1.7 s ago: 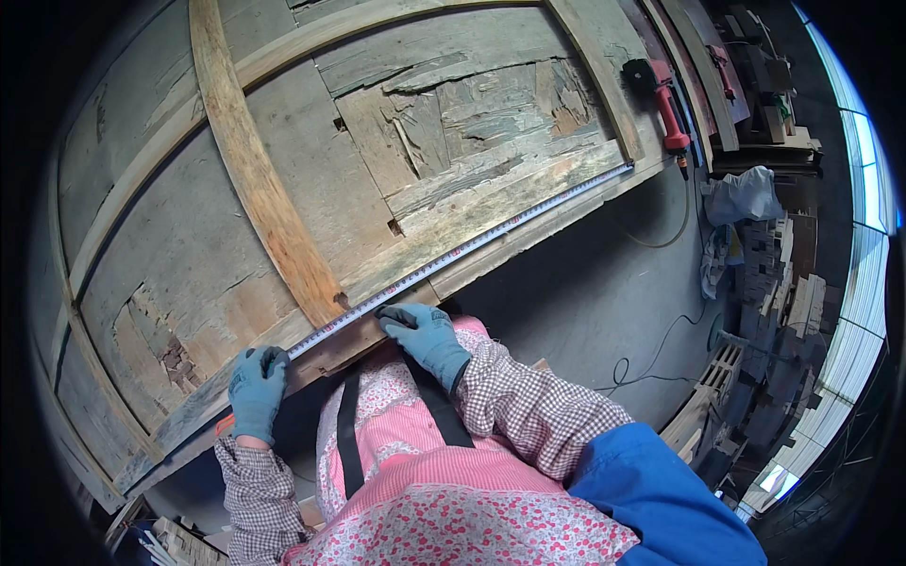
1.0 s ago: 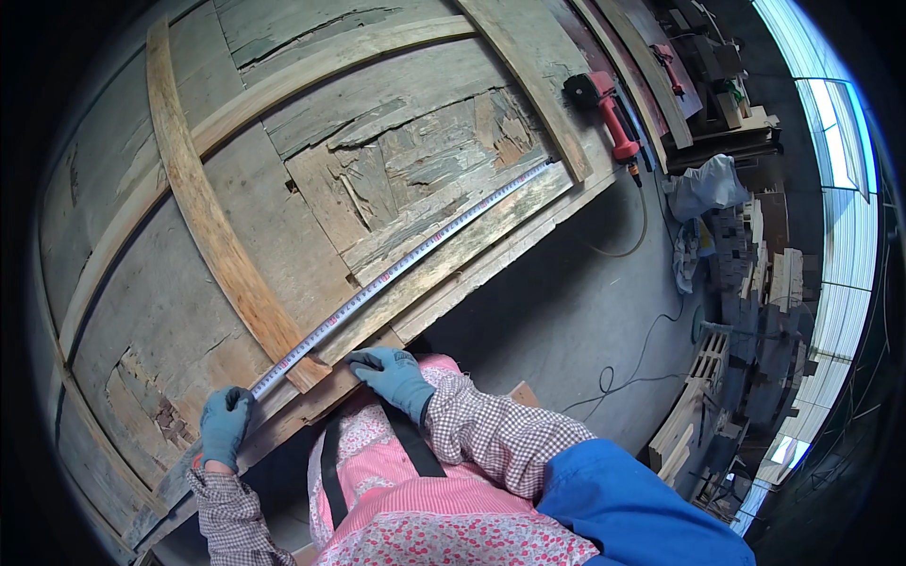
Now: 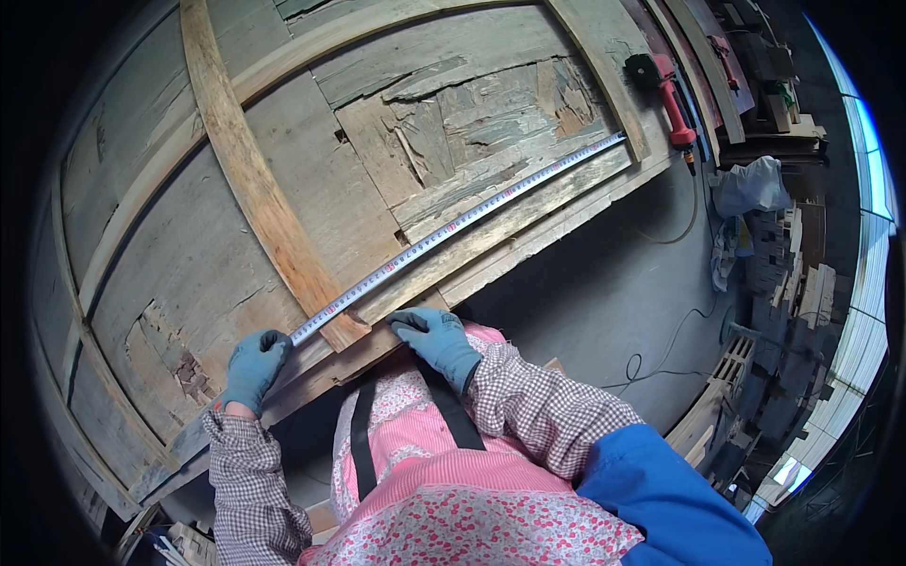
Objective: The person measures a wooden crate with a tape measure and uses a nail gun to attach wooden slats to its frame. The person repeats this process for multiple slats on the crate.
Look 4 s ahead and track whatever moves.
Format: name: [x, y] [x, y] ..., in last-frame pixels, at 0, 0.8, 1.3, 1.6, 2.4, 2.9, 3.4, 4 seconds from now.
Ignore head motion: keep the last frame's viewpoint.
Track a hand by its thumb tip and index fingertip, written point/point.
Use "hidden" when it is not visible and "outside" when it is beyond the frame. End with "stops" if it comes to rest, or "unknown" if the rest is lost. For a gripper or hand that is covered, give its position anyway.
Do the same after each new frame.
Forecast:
tape measure: [432, 241] [402, 257] [403, 257] [404, 256] [404, 256] [404, 257] stops
right hand: [397, 330]/[394, 317] [403, 326]/[399, 314] [384, 334]/[374, 308] [387, 336]/[376, 317] [388, 338]/[382, 323] [388, 338]/[383, 325] [389, 337]/[380, 322] [414, 328]/[400, 302]

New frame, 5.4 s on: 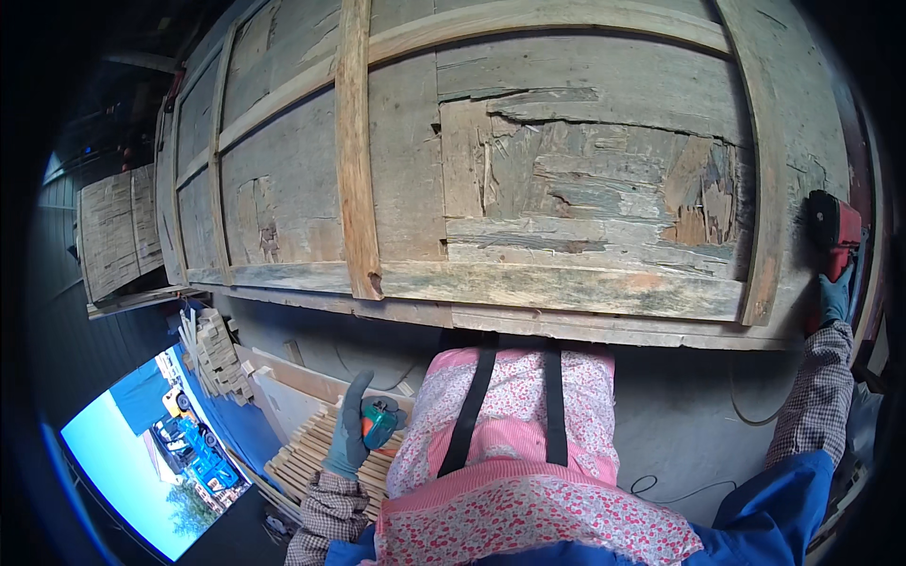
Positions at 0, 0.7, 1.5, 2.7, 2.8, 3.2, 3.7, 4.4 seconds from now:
tape measure: [378, 422] [320, 283] [334, 246] hidden hidden hidden hidden hidden
red pneumatic nail gun: [835, 238] [752, 463] [393, 441] [353, 344] [358, 345] [368, 344] [354, 344] [540, 313]
left hand: [358, 413]/[368, 375] [371, 302]/[347, 256] [373, 284]/[362, 268] [371, 262]/[358, 253] [372, 263]/[356, 254] [372, 269]/[359, 253] [372, 275]/[360, 254] [374, 281]/[363, 266]
right hand: [826, 273]/[852, 261] [748, 473]/[734, 460] [443, 462]/[445, 461] [387, 388]/[398, 394] [390, 393]/[400, 390] [392, 395]/[395, 365] [366, 387]/[375, 357] [527, 370]/[571, 329]

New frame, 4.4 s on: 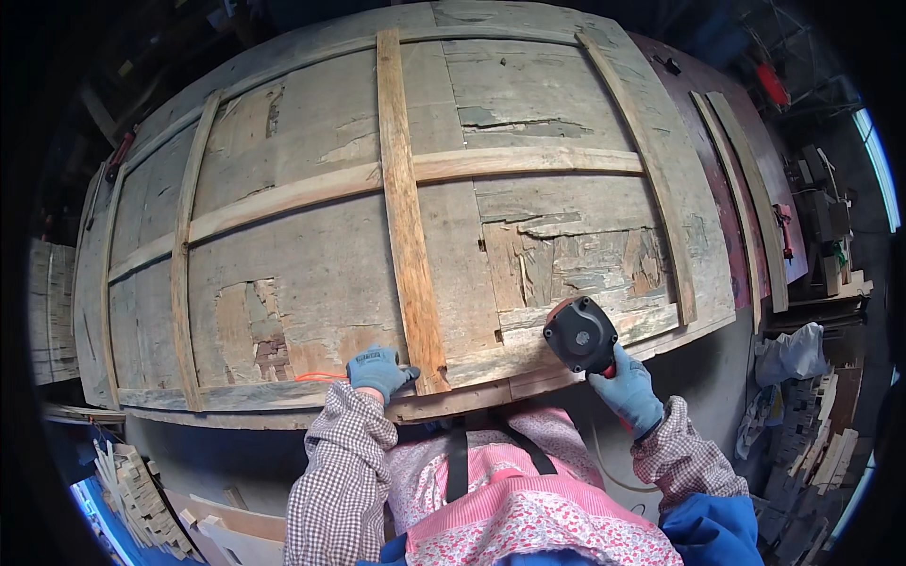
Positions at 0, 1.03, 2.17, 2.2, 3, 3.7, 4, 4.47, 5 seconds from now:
tape measure: hidden [408, 284] [465, 117] [459, 116] [452, 94] [458, 71] [442, 69] stops
red pneumatic nail gun: [582, 340] [564, 158] stops
left hand: [412, 374]/[387, 366] [418, 278]/[389, 235] [239, 195]/[239, 182] [231, 196]/[231, 188] [301, 112]/[300, 111] [314, 87]/[311, 88] [307, 82]/[305, 84] stops
right hand: [587, 375]/[600, 342] [426, 304]/[421, 285] [587, 107]/[577, 107] [580, 104]/[570, 104] [473, 103]/[492, 88] [473, 103]/[492, 89] unknown

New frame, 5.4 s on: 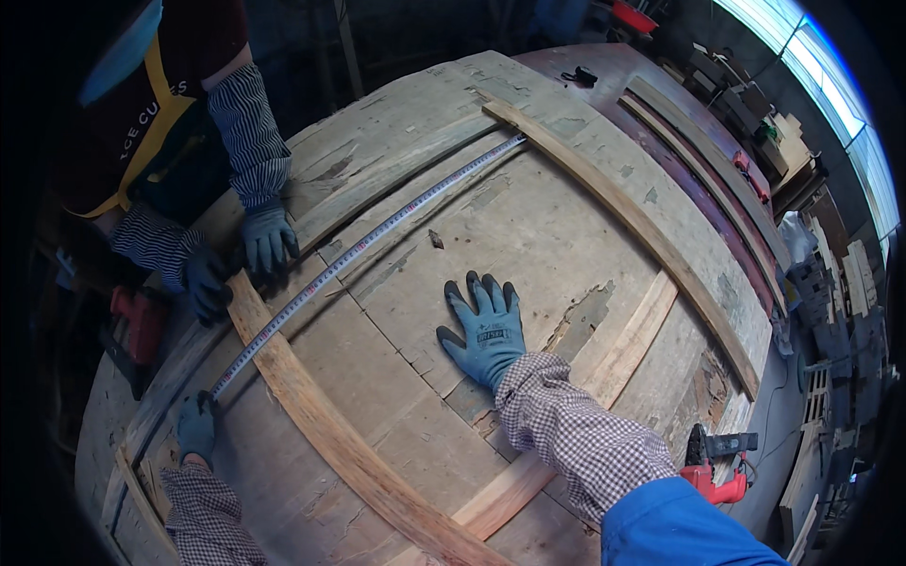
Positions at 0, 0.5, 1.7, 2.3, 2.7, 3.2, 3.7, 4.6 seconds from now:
tape measure: [350, 256] [326, 275] [316, 280] [315, 281] [318, 280] [321, 287] [322, 286] [425, 405]
left hand: [204, 399]/[200, 399] [205, 392]/[199, 390] [205, 394]/[196, 387] [206, 393]/[199, 388] [207, 394]/[200, 390] [212, 400]/[206, 397] [216, 402]/[210, 398] outside

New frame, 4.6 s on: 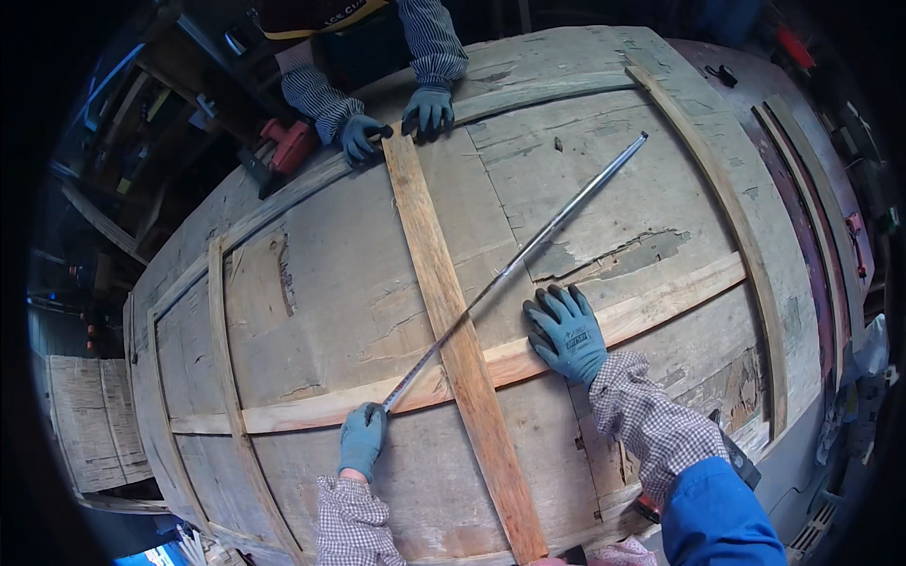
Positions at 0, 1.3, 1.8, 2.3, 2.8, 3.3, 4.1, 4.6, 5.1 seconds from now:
tape measure: [507, 270] [520, 281] [520, 282] [520, 283] [521, 282] [521, 282] [501, 299] [505, 295] [515, 288]
left hand: [379, 410]/[377, 409] [390, 395]/[389, 392] [390, 394]/[389, 392] [391, 395]/[389, 393] [390, 395]/[388, 392] [389, 395]/[386, 393] [396, 392]/[394, 389] stops

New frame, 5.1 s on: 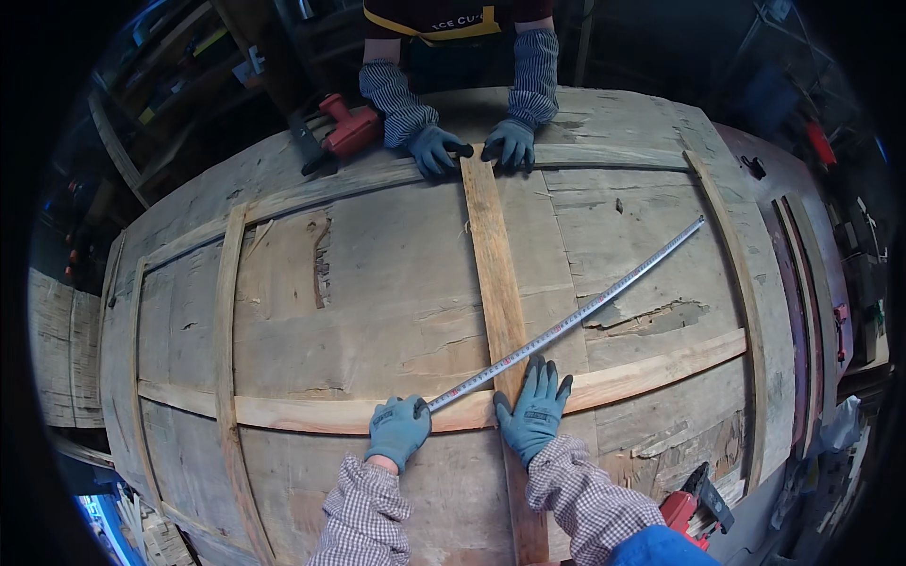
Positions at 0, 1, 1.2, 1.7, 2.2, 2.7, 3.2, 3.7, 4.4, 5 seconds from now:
tape measure: [562, 328] [568, 324] [570, 324] [568, 324] [567, 324] [567, 324] [559, 330] [557, 328] [532, 391] [201, 557]
left hand: [424, 411]/[420, 407] [426, 409]/[421, 406] [427, 408]/[422, 405] [426, 409]/[422, 405] [427, 408]/[422, 405] [427, 407]/[423, 404] [432, 406]/[427, 402] [426, 406]/[421, 402] [396, 557]/[392, 552] outside

